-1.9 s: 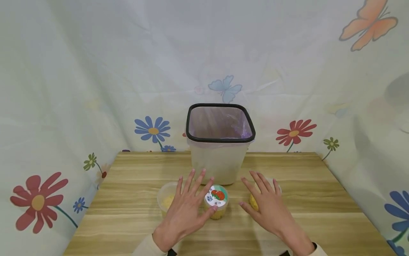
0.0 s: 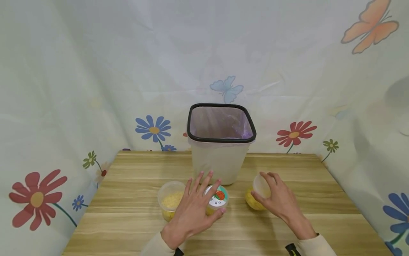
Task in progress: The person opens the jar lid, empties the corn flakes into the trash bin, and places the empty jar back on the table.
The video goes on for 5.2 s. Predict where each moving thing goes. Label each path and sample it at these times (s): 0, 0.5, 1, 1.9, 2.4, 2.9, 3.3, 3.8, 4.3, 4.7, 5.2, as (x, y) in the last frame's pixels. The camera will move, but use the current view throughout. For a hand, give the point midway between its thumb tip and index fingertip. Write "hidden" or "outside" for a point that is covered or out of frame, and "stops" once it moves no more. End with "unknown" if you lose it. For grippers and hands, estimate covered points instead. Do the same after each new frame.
clear plastic jar of corn flakes: (259, 196) (254, 189) (247, 184) (230, 187) (222, 189) (219, 191) stops
translucent round jar lid: (265, 187) (262, 183) (259, 180) (241, 182) (231, 184) (228, 186) (226, 185) (225, 186) stops
left hand: (225, 192) (225, 190) (227, 189) (230, 187) (229, 188) (226, 184) (223, 182) (222, 184) stops
right hand: (258, 181) (255, 177) (252, 173) (234, 175) (225, 178) (222, 179) (219, 179) (222, 176) (220, 180) (221, 182) (223, 184)

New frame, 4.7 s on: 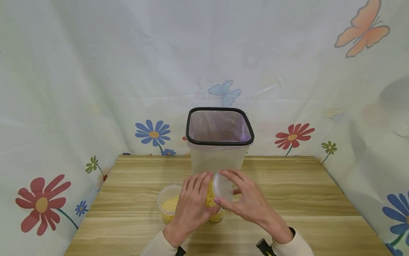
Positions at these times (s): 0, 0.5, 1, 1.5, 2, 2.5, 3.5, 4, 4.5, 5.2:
right hand: (219, 184) (221, 187) (223, 189) (222, 197) (221, 196) (222, 182) (222, 187) (222, 192) (220, 194) (222, 179)

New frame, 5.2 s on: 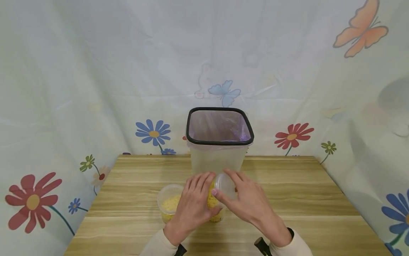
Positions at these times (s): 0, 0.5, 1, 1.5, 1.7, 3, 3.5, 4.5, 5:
right hand: (221, 178) (222, 181) (221, 188) (223, 193) (222, 190) (223, 181) (223, 189) (227, 174) (225, 178)

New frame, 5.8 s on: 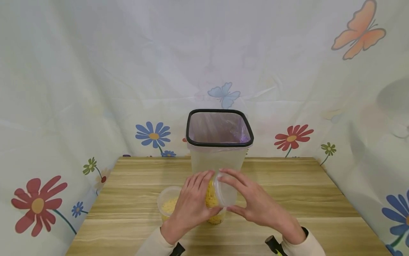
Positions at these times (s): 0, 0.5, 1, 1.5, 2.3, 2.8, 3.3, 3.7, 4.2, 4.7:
translucent round jar lid: (226, 189) (224, 187) (225, 187) (227, 187) (228, 189) (237, 186) (252, 185) (259, 188) (262, 191) (264, 198)
right hand: (225, 192) (227, 178) (224, 178) (224, 180) (224, 188) (231, 186) (245, 184) (251, 184) (255, 188) (257, 193)

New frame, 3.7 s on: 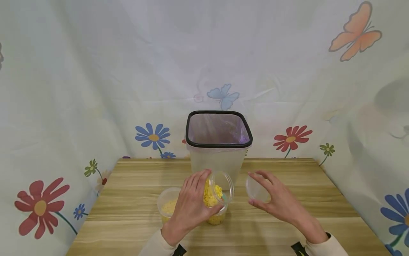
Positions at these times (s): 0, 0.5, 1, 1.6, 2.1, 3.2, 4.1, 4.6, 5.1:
clear plastic jar of corn flakes: (214, 191) (214, 191) (214, 191) (212, 192) (213, 192) (205, 189) (193, 183) (185, 173) (179, 160)
translucent round jar lid: (258, 188) (261, 192) (263, 198) (263, 202) (264, 206) stops
left hand: (220, 186) (220, 186) (220, 186) (219, 186) (219, 186) (212, 184) (200, 178) (191, 169) (185, 157)
right hand: (250, 185) (254, 188) (257, 194) (256, 199) (256, 202) (249, 193) (245, 185) (242, 178) (243, 168)

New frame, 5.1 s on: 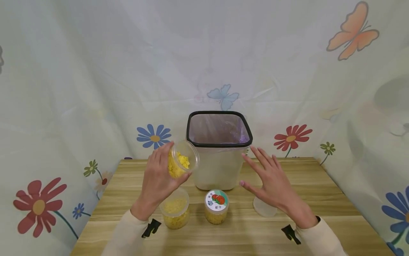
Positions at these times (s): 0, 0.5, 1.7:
clear plastic jar of corn flakes: (181, 161) (179, 153) (183, 134)
left hand: (187, 158) (185, 150) (188, 132)
right hand: (243, 168) (243, 155) (243, 127)

